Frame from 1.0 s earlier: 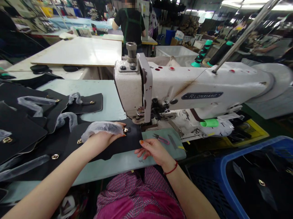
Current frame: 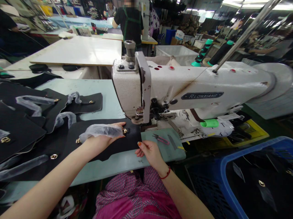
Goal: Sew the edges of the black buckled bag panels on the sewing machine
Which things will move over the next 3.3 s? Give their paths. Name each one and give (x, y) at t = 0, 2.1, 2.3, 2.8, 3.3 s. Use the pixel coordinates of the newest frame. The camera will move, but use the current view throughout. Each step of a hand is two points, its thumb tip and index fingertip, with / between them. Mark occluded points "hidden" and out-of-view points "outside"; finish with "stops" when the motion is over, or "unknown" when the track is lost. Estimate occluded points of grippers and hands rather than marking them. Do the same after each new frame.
black bag panel with gold buckles and wrapped handle: (103, 139) (116, 131) stops
left hand: (122, 134)/(123, 126) (126, 144)/(123, 154) (131, 135)/(135, 137) (134, 129)/(131, 138) (135, 127)/(131, 137)
right hand: (138, 142)/(137, 151) (137, 126)/(137, 139) (137, 126)/(136, 138) (139, 128)/(136, 137) (139, 129)/(136, 137)

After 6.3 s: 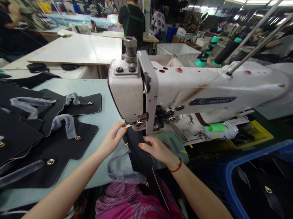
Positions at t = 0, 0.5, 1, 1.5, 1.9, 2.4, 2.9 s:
black bag panel with gold buckles and wrapped handle: (141, 162) (138, 176) (134, 177) (134, 175) (134, 170) (133, 157) (131, 149)
left hand: (125, 131)/(127, 127) (134, 151)/(136, 147) (134, 152)/(133, 149) (132, 151)/(132, 149) (132, 145)/(131, 144) (132, 135)/(131, 133) (130, 128)/(130, 123)
right hand: (140, 145)/(148, 151) (139, 161)/(138, 161) (140, 160)/(142, 167) (142, 160)/(144, 170) (140, 152)/(144, 163) (138, 142)/(140, 151) (137, 134)/(135, 141)

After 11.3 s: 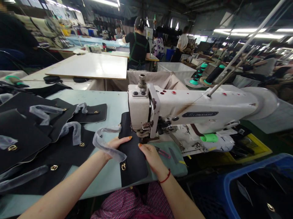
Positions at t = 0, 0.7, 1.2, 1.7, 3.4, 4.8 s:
black bag panel with gold buckles and wrapped handle: (132, 147) (130, 145) (130, 144) (130, 143) (134, 150) (132, 141)
left hand: (132, 138)/(134, 137) (132, 135)/(134, 134) (132, 135)/(134, 133) (133, 134)/(134, 132) (136, 145)/(134, 140) (134, 135)/(135, 130)

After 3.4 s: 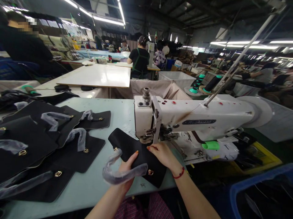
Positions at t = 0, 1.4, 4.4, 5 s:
black bag panel with gold buckles and wrapped handle: (136, 157) (135, 148) (128, 142) (125, 137)
left hand: (138, 152)/(136, 148) (136, 142)/(137, 137) (139, 148)/(138, 157) (139, 142)/(134, 152)
right hand: (148, 147)/(151, 155) (145, 146)/(145, 156) (142, 149)/(141, 157) (143, 154)/(141, 163)

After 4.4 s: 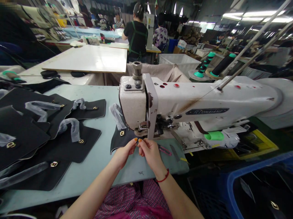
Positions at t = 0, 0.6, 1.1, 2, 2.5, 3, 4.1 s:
black bag panel with gold buckles and wrapped handle: (124, 133) (120, 128) (116, 133) (117, 134) (112, 137) (99, 148) (103, 153)
left hand: (136, 139)/(135, 148) (135, 133)/(131, 142) (134, 135)/(136, 143) (118, 143)/(123, 127) (120, 145)/(131, 130) unknown
right hand: (139, 140)/(138, 148) (140, 145)/(139, 154) (141, 147)/(140, 155) (134, 137)/(129, 141) (135, 138)/(135, 148) (137, 139)/(140, 148) (141, 140)/(145, 150)

